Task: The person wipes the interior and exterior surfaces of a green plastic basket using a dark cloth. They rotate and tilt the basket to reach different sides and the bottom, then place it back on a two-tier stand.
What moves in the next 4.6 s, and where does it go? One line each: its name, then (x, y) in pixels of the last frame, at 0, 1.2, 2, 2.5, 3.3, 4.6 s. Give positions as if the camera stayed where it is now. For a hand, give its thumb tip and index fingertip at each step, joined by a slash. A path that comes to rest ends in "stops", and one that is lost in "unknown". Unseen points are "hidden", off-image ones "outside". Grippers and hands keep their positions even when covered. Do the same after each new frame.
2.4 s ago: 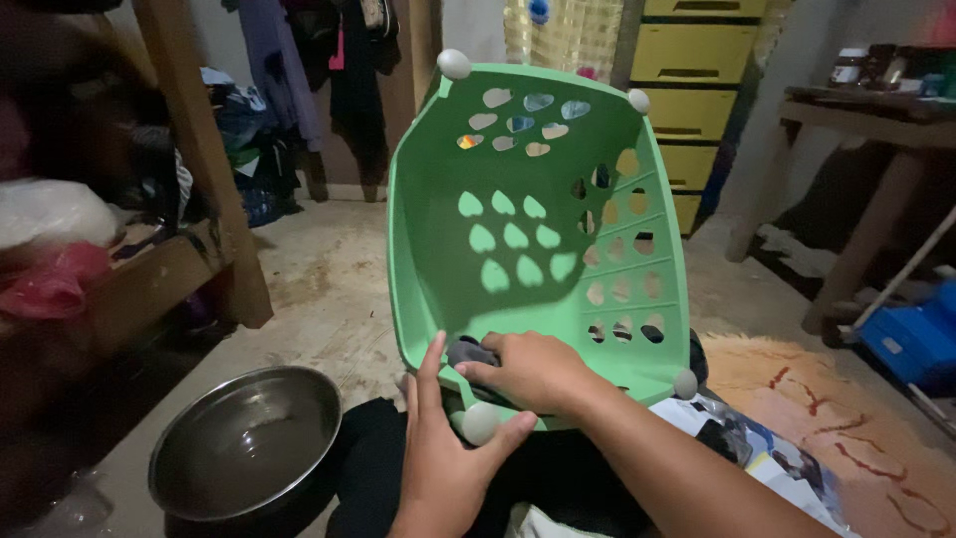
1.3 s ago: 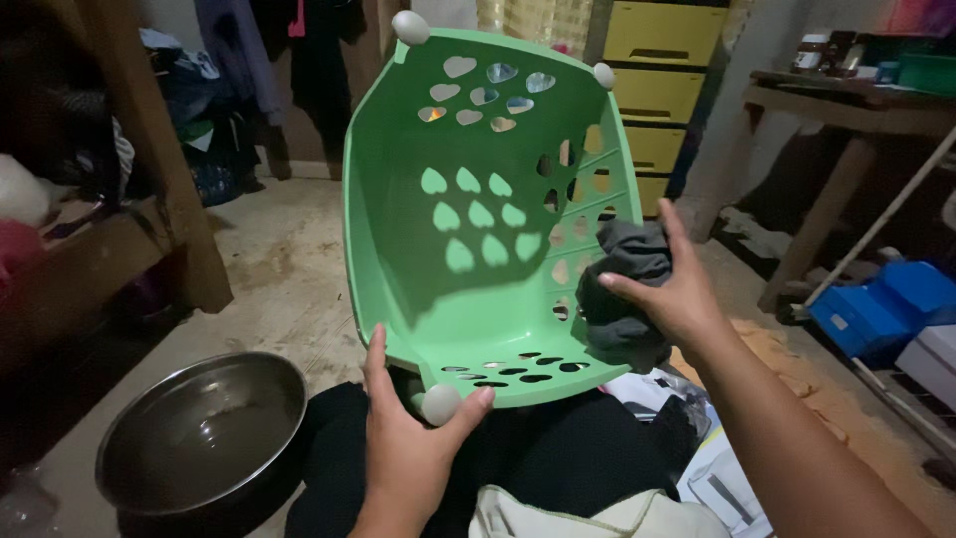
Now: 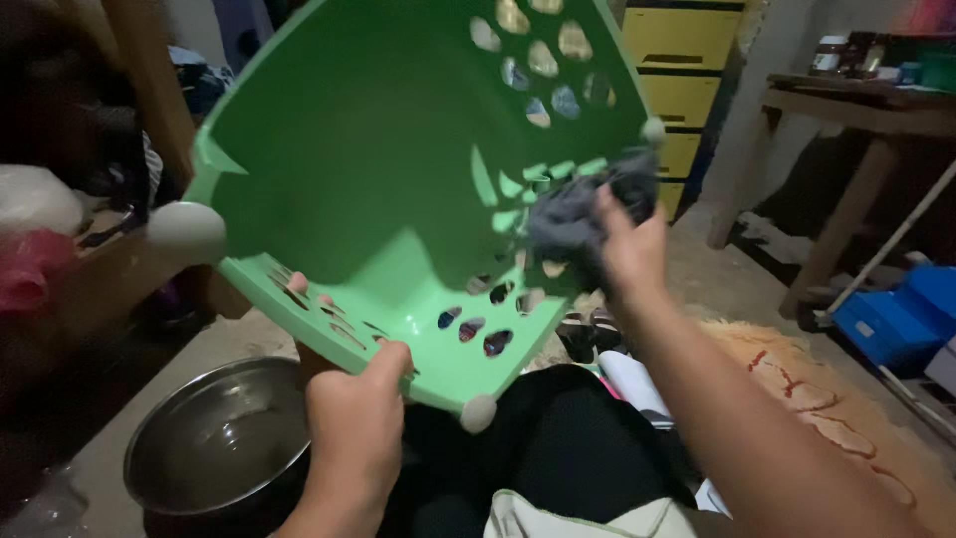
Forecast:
green plastic basket: (426, 194) (434, 215) (524, 267) (528, 267) (540, 270) (541, 271)
dark gray cloth: (586, 217) (600, 244) (498, 322) (460, 441) (464, 343) (489, 408)
left hand: (398, 346)/(303, 285) (365, 342)/(296, 258) (415, 357)/(387, 269) (414, 348)/(385, 265) (421, 331)/(402, 265) (409, 347)/(406, 297)
right hand: (606, 188)/(618, 184) (609, 213)/(614, 227) (479, 344)/(508, 231) (502, 454)/(465, 445) (494, 372)/(453, 352) (525, 435)/(481, 405)

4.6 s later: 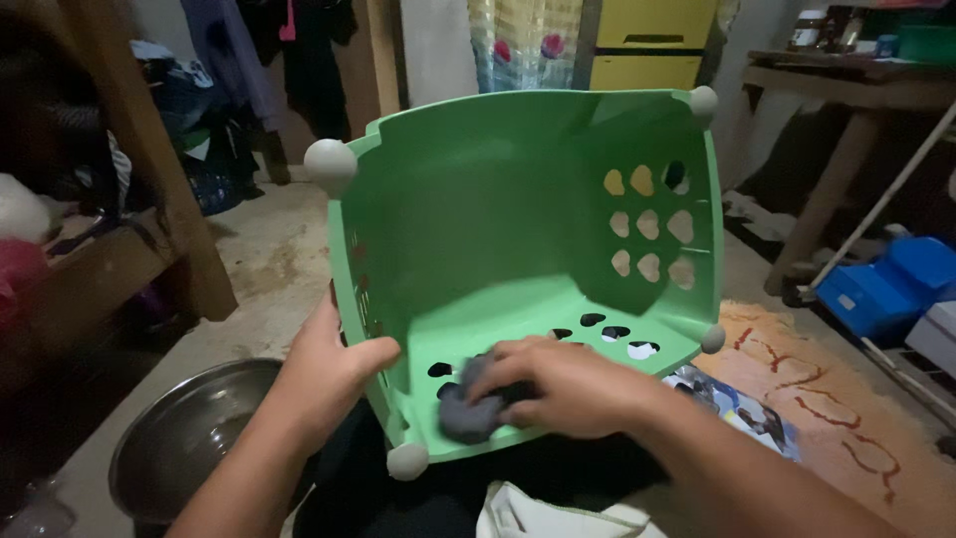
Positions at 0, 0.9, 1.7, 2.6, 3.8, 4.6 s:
green plastic basket: (523, 262) (519, 271) (529, 271) (524, 270) (555, 239) (485, 172)
dark gray cloth: (475, 403) (419, 362) (421, 358) (511, 355) (577, 303) (495, 291)
left hand: (390, 346)/(386, 294) (385, 318)/(389, 281) (392, 310)/(393, 270) (384, 310)/(392, 277) (401, 317)/(369, 292) (381, 244)/(392, 227)
right hand: (513, 430)/(467, 401) (443, 389)/(410, 367) (439, 379)/(422, 353) (535, 367)/(504, 351) (582, 354)/(562, 310) (506, 367)/(487, 295)

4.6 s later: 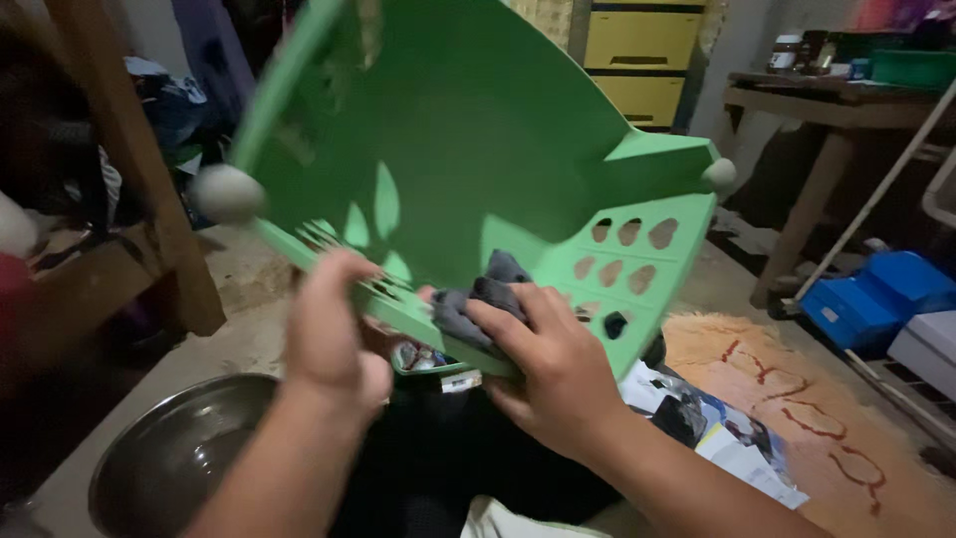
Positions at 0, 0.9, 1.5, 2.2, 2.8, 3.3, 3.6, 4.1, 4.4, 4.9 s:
green plastic basket: (471, 187) (431, 253) (462, 257) (473, 248) (465, 256) (483, 251) stops
dark gray cloth: (481, 302) (383, 370) (460, 276) (474, 349) (539, 304) (450, 358) (423, 299) (468, 252) (463, 369) (529, 325)
left hand: (369, 256)/(381, 240) (304, 289)/(314, 270) (346, 272)/(372, 279) (363, 277)/(381, 275) (348, 275)/(359, 256) (366, 261)/(375, 252) (374, 250)/(375, 216) (369, 260)/(371, 236) (368, 262)/(376, 239) (380, 265)/(390, 250)
right hand: (492, 376)/(473, 306) (395, 421)/(378, 368) (476, 283)/(464, 252) (480, 368)/(470, 347) (542, 355)/(519, 331) (465, 355)/(437, 345) (427, 305)/(404, 286) (490, 269)/(461, 240) (482, 360)/(463, 348) (533, 334)/(539, 328)

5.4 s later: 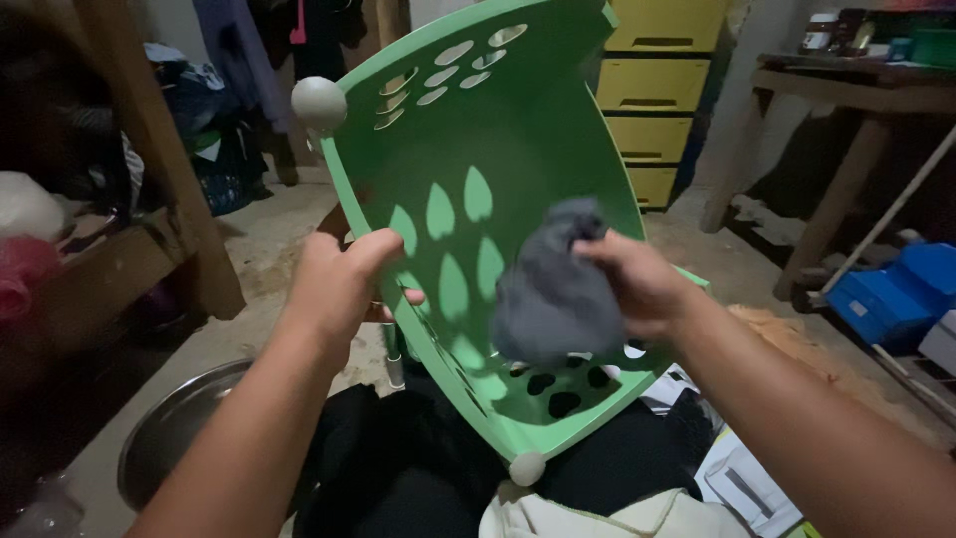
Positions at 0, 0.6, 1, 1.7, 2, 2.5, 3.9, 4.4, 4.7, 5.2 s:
green plastic basket: (500, 232) (511, 236) (528, 224) (519, 231) (513, 235) (500, 235) (507, 235) (530, 234) (507, 245) (525, 233)
dark gray cloth: (556, 291) (588, 338) (578, 259) (487, 360) (503, 429) (493, 220) (558, 297) (487, 370) (514, 402) (545, 383)
left hand: (396, 238)/(402, 224) (402, 241)/(408, 230) (415, 234)/(421, 214) (399, 243)/(402, 216) (393, 246)/(400, 221) (389, 242)/(402, 242) (398, 243)/(402, 237) (413, 226)/(419, 210) (398, 220)/(408, 220) (413, 218)/(424, 230)
right hand: (579, 245)/(557, 240) (597, 388)/(566, 334) (603, 265)/(581, 235) (493, 366)/(477, 350) (513, 431)/(510, 428) (510, 205)/(501, 159) (574, 313)/(575, 306) (516, 400)/(500, 380) (528, 443)/(517, 424) (574, 395)/(555, 367)

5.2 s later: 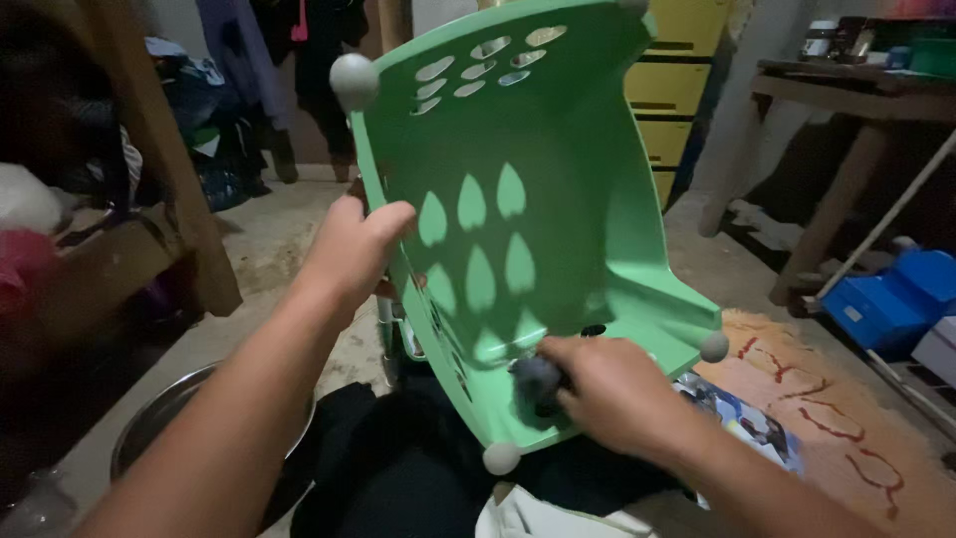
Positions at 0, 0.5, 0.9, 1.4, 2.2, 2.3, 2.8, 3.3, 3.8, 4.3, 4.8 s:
green plastic basket: (520, 232) (521, 232) (503, 243) (508, 243) (548, 236) (545, 237) (512, 237) (496, 210) (498, 190) (474, 211) (487, 225)
dark gray cloth: (538, 381) (455, 352) (503, 425) (472, 376) (497, 353) (495, 353) (501, 354) (528, 323) (502, 332) (480, 367) (488, 377)
left hand: (409, 215)/(420, 226) (409, 198)/(419, 212) (395, 212)/(398, 207) (393, 214)/(404, 209) (480, 287)/(436, 204) (489, 293)/(439, 181) (432, 294)/(405, 217) (392, 240)/(380, 185) (373, 180)/(391, 104) (357, 223)/(346, 155) (401, 315)/(376, 271)
right hand: (567, 393)/(548, 365) (437, 377)/(466, 303) (532, 462)/(500, 414) (502, 392)/(467, 361) (489, 386)/(475, 351) (484, 382)/(475, 347) (525, 360)/(488, 349) (563, 336)/(524, 321) (530, 350)/(498, 317) (519, 419)/(464, 368) (507, 406)/(490, 370)

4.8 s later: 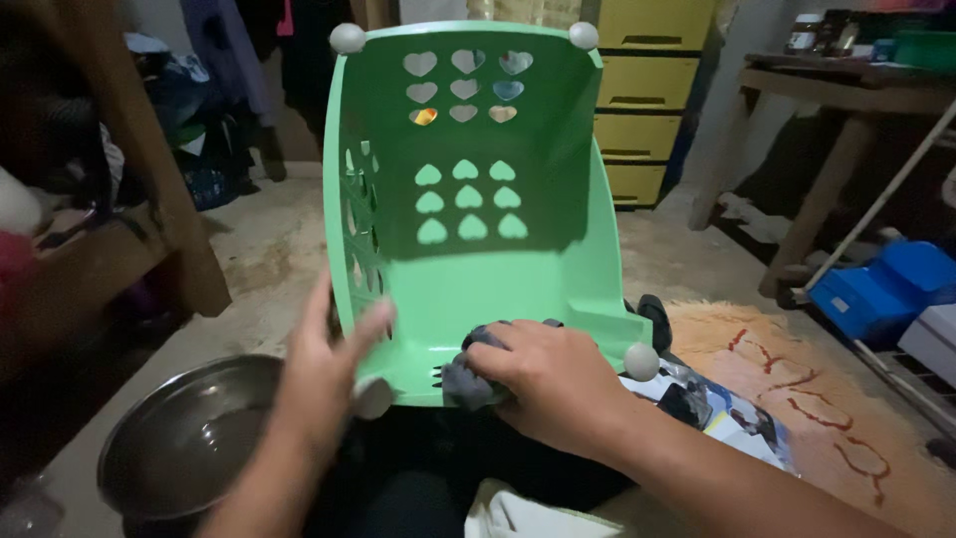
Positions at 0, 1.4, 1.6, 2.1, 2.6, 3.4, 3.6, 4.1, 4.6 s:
dark gray cloth: (478, 374) (622, 337) (603, 329) (473, 320) (431, 355) (422, 326) (413, 252) (507, 178) (525, 341)
left hand: (389, 313)/(364, 269) (391, 366)/(388, 327) (390, 367)/(394, 337) (390, 367)/(397, 344) (385, 367)/(394, 343) (385, 352)/(393, 352) (389, 353)/(400, 347) (394, 365)/(408, 342) (392, 377)/(403, 346)
right hand: (497, 403)/(479, 367) (606, 395)/(600, 352) (610, 366)/(601, 324) (462, 360)/(447, 305) (440, 385)/(448, 366) (456, 344)/(436, 329) (448, 283)/(425, 252) (524, 205)/(506, 182) (536, 330)/(515, 339)

